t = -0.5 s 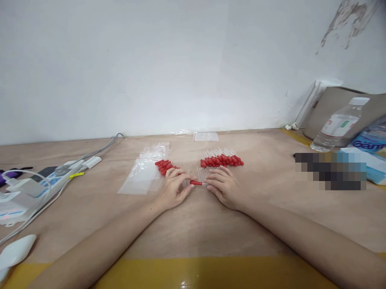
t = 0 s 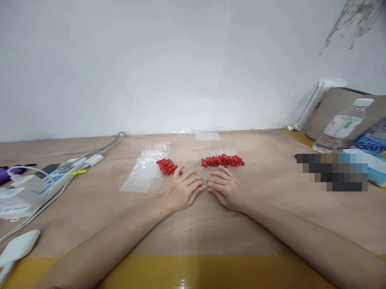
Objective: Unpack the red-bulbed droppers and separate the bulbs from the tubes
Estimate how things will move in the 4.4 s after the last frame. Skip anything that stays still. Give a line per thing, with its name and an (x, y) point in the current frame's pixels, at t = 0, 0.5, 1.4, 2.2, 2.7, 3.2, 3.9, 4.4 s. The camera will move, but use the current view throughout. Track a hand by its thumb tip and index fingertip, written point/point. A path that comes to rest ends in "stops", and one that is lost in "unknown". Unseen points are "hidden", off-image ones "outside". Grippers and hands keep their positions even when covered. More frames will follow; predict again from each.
red rubber dropper bulb: (200, 186) (198, 189) (159, 152) (159, 150) hidden hidden hidden hidden
clear glass dropper tube: (206, 187) (206, 189) (207, 173) (191, 180) (193, 182) hidden hidden hidden
red rubber dropper bulb: hidden hidden hidden (203, 162) (204, 161) (190, 170) (200, 182) (201, 188)
clear glass dropper tube: hidden hidden hidden hidden hidden (201, 162) (211, 182) (207, 189)
left hand: (201, 187)/(204, 186) (200, 190)/(200, 191) (161, 153)/(162, 148) (162, 146)/(162, 153) (210, 166)/(203, 164) (188, 172)/(188, 171) (200, 187)/(201, 180) (202, 189)/(202, 189)
right hand: (210, 189)/(205, 187) (216, 190)/(208, 190) (213, 178)/(208, 174) (192, 185)/(192, 180) (218, 181)/(217, 183) (219, 180)/(215, 170) (211, 184)/(208, 182) (208, 190)/(207, 190)

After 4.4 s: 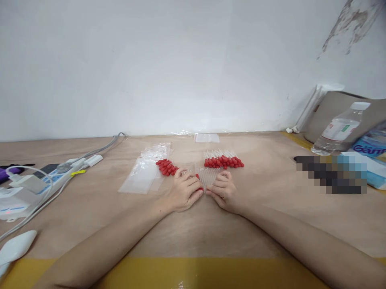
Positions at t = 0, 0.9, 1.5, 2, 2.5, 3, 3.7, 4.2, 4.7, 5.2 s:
red rubber dropper bulb: (200, 189) (201, 188) (199, 190) (165, 158) (161, 159) hidden hidden hidden hidden hidden
clear glass dropper tube: (206, 190) (207, 189) (207, 190) (209, 175) (190, 179) (191, 181) hidden hidden hidden hidden
red rubber dropper bulb: (197, 176) (197, 176) (197, 176) (197, 176) (197, 178) (197, 179) (198, 175) (212, 184) (209, 183) (209, 186)
clear glass dropper tube: hidden (197, 168) (197, 168) (197, 168) (196, 168) (195, 169) (195, 167) (205, 183) (205, 182) (204, 186)
left hand: (202, 190)/(201, 190) (201, 191)/(201, 189) (192, 187)/(190, 192) (163, 161)/(167, 154) (164, 159)/(161, 154) (186, 184)/(185, 170) (189, 185)/(192, 166) (200, 182)/(207, 178) (202, 184)/(208, 179) (203, 187)/(204, 186)
right hand: (208, 192)/(207, 191) (209, 191)/(210, 196) (222, 189)/(213, 188) (215, 180)/(205, 176) (190, 182)/(192, 182) (196, 174)/(202, 179) (198, 169)/(202, 174) (213, 184)/(214, 184) (211, 187)/(204, 183) (214, 188)/(206, 184)

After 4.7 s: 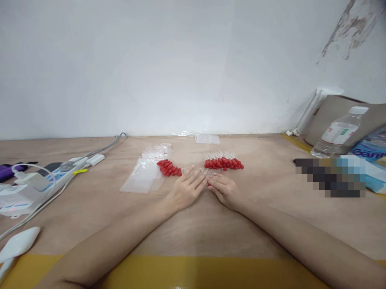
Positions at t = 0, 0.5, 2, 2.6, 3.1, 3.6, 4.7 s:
red rubber dropper bulb: (209, 184) (209, 186) (241, 173) hidden hidden (239, 173) (239, 173)
clear glass dropper tube: (204, 183) (204, 186) (195, 177) hidden hidden hidden hidden
red rubber dropper bulb: hidden hidden hidden hidden (231, 157) (212, 180) (212, 187)
clear glass dropper tube: hidden hidden hidden hidden (223, 155) (202, 180) (204, 187)
left hand: (202, 185)/(208, 180) (202, 188)/(204, 186) (198, 185)/(199, 180) (196, 188)/(198, 178) (192, 178)/(195, 165) (200, 182)/(203, 180) (201, 186)/(200, 187)
right hand: (211, 187)/(204, 184) (213, 189)/(205, 184) (239, 175)/(239, 175) (227, 163)/(223, 159) (232, 158)/(228, 155) (218, 183)/(212, 179) (216, 186)/(211, 184)

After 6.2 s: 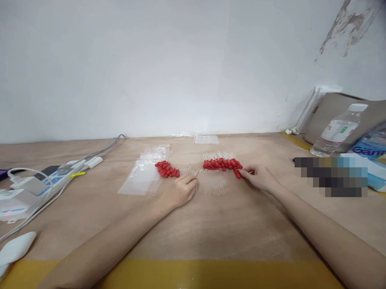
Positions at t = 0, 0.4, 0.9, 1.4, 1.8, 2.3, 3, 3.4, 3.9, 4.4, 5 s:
red rubber dropper bulb: hidden hidden (234, 160) (212, 187) (210, 191) (208, 190) (210, 194) (226, 172) (230, 172) (227, 173) (227, 175)
clear glass dropper tube: hidden hidden hidden (201, 182) (201, 189) (203, 189) (202, 192) (191, 181) (191, 173) hidden hidden
left hand: (195, 184)/(200, 183) (203, 195)/(206, 180) (199, 188)/(202, 176) (196, 186)/(202, 171) (201, 189)/(201, 186) (203, 189)/(204, 184) (203, 194)/(203, 191) (187, 182)/(190, 180) (187, 178)/(193, 175) (200, 187)/(201, 176) (196, 188)/(199, 176)
right hand: (241, 171)/(241, 175) (242, 164)/(242, 165) (234, 161)/(232, 160) (220, 185)/(211, 182) (211, 193)/(205, 182) (211, 190)/(202, 183) (213, 195)/(205, 189) (230, 182)/(220, 176) (233, 175)/(233, 175) (228, 176)/(225, 175) (217, 166)/(216, 164)

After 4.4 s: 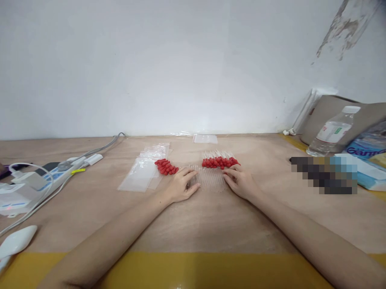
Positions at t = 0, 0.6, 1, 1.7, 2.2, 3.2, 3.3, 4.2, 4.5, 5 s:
red rubber dropper bulb: hidden (219, 160) (221, 154) (209, 183) (207, 187) (211, 188) (225, 170) (229, 173) stops
clear glass dropper tube: hidden hidden (212, 152) (199, 183) (201, 186) (202, 187) (188, 178) (183, 172) hidden hidden
left hand: (198, 185)/(200, 174) (195, 185)/(198, 174) (194, 183)/(196, 167) (198, 183)/(198, 182) (202, 185)/(204, 181) (195, 187)/(197, 185) (188, 182)/(191, 180) (183, 177)/(187, 176) (191, 188)/(193, 173) (190, 191)/(192, 173)
right hand: (226, 174)/(223, 173) (216, 164)/(215, 162) (221, 155)/(220, 155) (210, 189)/(208, 180) (207, 186)/(204, 185) (219, 189)/(209, 183) (226, 181)/(218, 173) (230, 174)/(223, 173) (230, 173)/(226, 172) (226, 161)/(224, 163)

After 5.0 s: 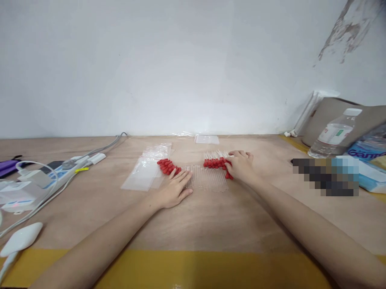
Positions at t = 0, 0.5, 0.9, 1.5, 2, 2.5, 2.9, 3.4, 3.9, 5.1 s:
red rubber dropper bulb: (228, 161) (214, 172) (208, 182) (207, 187) (208, 191) (208, 191) (212, 191) (243, 171) (235, 173) hidden
clear glass dropper tube: hidden (201, 166) (199, 180) (203, 186) (203, 190) (203, 190) (204, 191) (191, 169) (187, 173) hidden
left hand: (192, 191)/(194, 173) (195, 182)/(195, 165) (197, 181)/(196, 182) (202, 187)/(204, 184) (202, 190)/(202, 191) (200, 191)/(201, 193) (195, 190)/(200, 190) (184, 176)/(191, 167) (190, 180)/(192, 174) (192, 188)/(194, 174)
right hand: (227, 161)/(226, 163) (221, 174)/(215, 170) (213, 189)/(208, 180) (209, 189)/(202, 182) (210, 192)/(205, 186) (216, 192)/(206, 188) (223, 192)/(211, 188) (240, 170)/(236, 164) (234, 173)/(231, 174) (219, 162)/(216, 162)

